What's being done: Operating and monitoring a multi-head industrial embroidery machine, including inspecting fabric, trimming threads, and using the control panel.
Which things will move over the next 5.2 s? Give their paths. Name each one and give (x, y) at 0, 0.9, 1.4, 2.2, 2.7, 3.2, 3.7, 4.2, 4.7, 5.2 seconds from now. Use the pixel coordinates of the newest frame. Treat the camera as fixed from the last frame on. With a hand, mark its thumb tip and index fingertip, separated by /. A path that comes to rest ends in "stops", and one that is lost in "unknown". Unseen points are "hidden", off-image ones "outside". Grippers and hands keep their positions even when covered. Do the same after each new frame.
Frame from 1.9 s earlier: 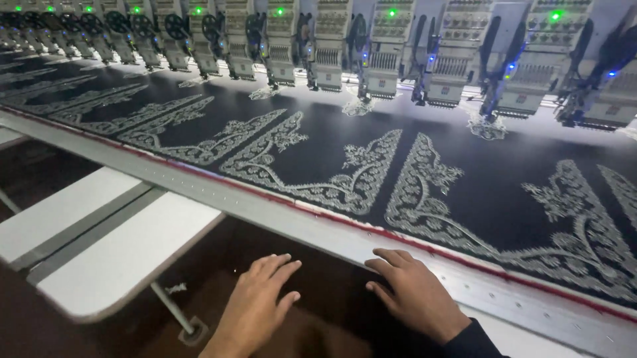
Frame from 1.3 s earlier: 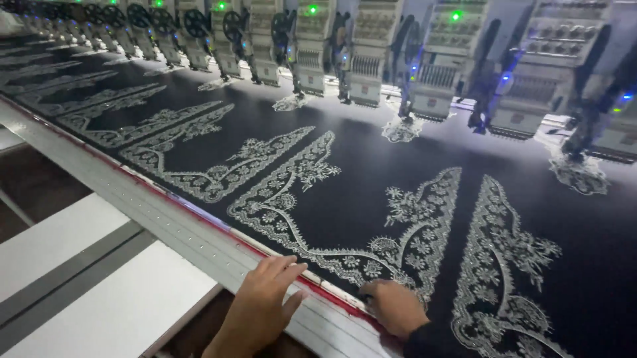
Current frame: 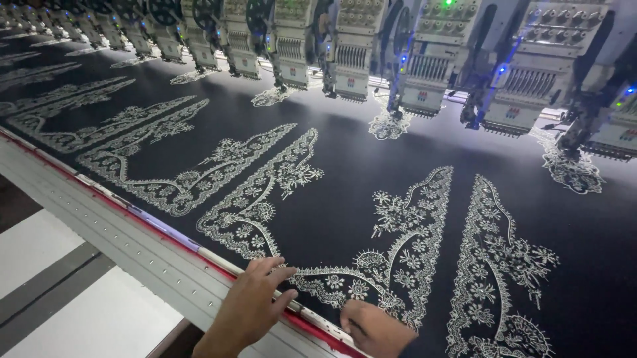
left hand: (296, 293)/(296, 270) (300, 304)/(300, 273) (300, 314)/(303, 285) (285, 311)/(288, 286) (257, 268)/(262, 248) (244, 250)/(255, 240) (246, 256)/(260, 243) (235, 259)/(250, 241) (231, 254)/(245, 239) (243, 258)/(251, 246)
right hand: (353, 322)/(348, 333) (359, 328)/(359, 341) (359, 328)/(349, 331) (351, 298)/(341, 296) (301, 291)/(291, 296) (291, 277)/(289, 285) (269, 274)/(268, 278) (260, 269)/(255, 273) (259, 273)/(270, 267) (296, 271)/(289, 266)

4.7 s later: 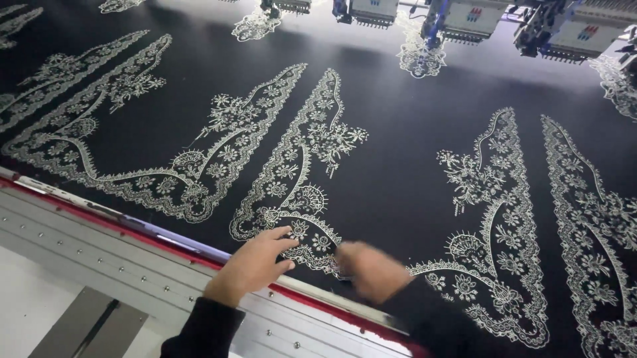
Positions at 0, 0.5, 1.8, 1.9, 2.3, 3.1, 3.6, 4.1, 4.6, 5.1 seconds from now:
left hand: (291, 265)/(298, 239) (305, 264)/(306, 245) (353, 266)/(350, 225) (358, 264)/(356, 228) (349, 249)/(351, 235) outside outside outside outside outside
right hand: (331, 281)/(340, 269) (371, 268)/(359, 262) (349, 233)/(353, 246) (355, 232)/(357, 237) (350, 240)/(339, 254) (269, 352)/(258, 304) outside outside outside outside

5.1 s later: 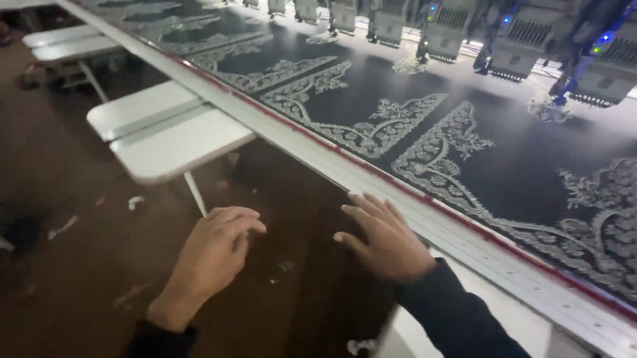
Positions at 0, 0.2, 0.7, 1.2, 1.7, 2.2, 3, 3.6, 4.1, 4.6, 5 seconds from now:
left hand: (247, 234)/(261, 230) (260, 195)/(263, 198) (277, 135)/(279, 136) (330, 147)/(329, 148) (452, 186)/(447, 184) (448, 176)/(454, 176) (445, 191)/(443, 188) (440, 184)/(442, 187) (439, 185)/(446, 184) (443, 182)/(445, 183) (417, 152)/(413, 156)
right hand: (335, 237)/(341, 207) (322, 211)/(335, 187) (325, 149)/(331, 138) (380, 157)/(384, 147) (515, 215)/(511, 196) (494, 205)/(496, 188) (462, 238)/(469, 207) (469, 222)/(486, 199) stops

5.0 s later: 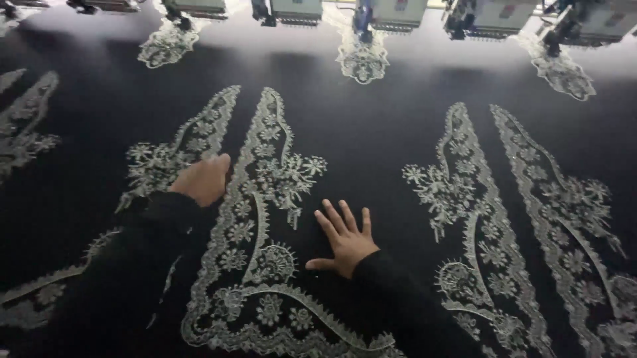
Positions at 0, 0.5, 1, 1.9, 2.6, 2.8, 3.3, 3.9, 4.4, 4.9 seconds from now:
left hand: (222, 167)/(221, 174) (267, 196)/(268, 198) (268, 192)/(267, 195) (266, 184)/(262, 185) (241, 214)/(238, 224) (243, 219)/(245, 225) (256, 219)/(245, 229) (242, 213)/(244, 229) (255, 225)/(244, 222) (248, 222)/(250, 231)
right hand: (305, 269)/(316, 214) (295, 275)/(304, 213) (289, 273)/(301, 212) stops

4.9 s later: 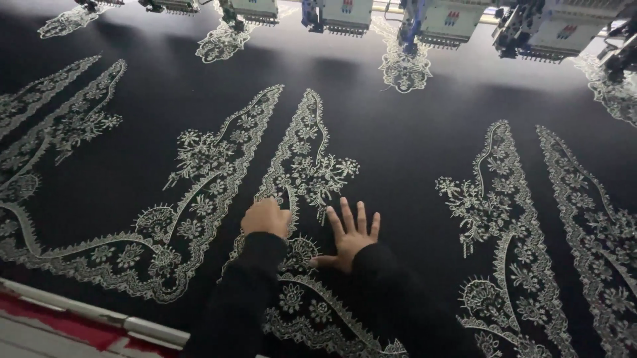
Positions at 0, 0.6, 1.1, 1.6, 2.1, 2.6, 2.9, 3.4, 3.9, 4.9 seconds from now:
left hand: (275, 216)/(276, 224) (264, 200)/(264, 215) (282, 236)/(284, 219) (275, 211)/(275, 215) (250, 226)/(254, 236) (205, 191)/(204, 194) (207, 193)/(210, 187) (193, 175)/(195, 178) (204, 186)/(213, 179) (181, 167)/(187, 169)
right hand: (311, 266)/(330, 209) (310, 268)/(330, 209) (311, 267)/(329, 210) (310, 268)/(329, 211) (283, 265)/(304, 213) (265, 260)/(287, 208) (265, 259)/(287, 208) (268, 257)/(291, 207) (235, 259)/(244, 207) (234, 245)/(237, 201)

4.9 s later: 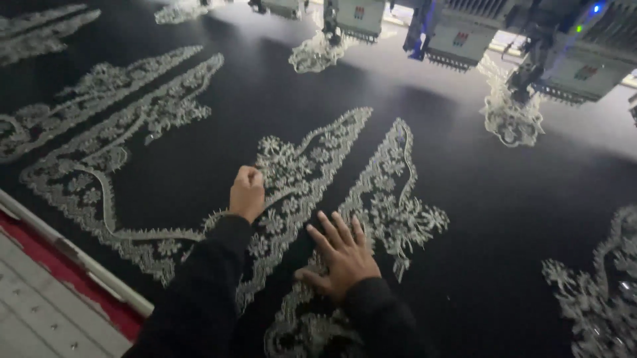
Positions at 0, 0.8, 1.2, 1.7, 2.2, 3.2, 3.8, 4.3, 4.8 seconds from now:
left hand: (258, 174)/(262, 176) (294, 180)/(291, 185) (294, 177)/(286, 180) (301, 178)/(298, 180) (293, 169)/(294, 168) (278, 181)/(269, 188) (279, 178)/(274, 190) (279, 175)/(275, 188) (286, 164)/(282, 179)
right hand: (297, 274)/(308, 225) (295, 274)/(307, 225) (295, 271)/(308, 225) (296, 267)/(311, 225) (293, 276)/(310, 226) (294, 267)/(311, 222) (303, 262)/(317, 224) stops

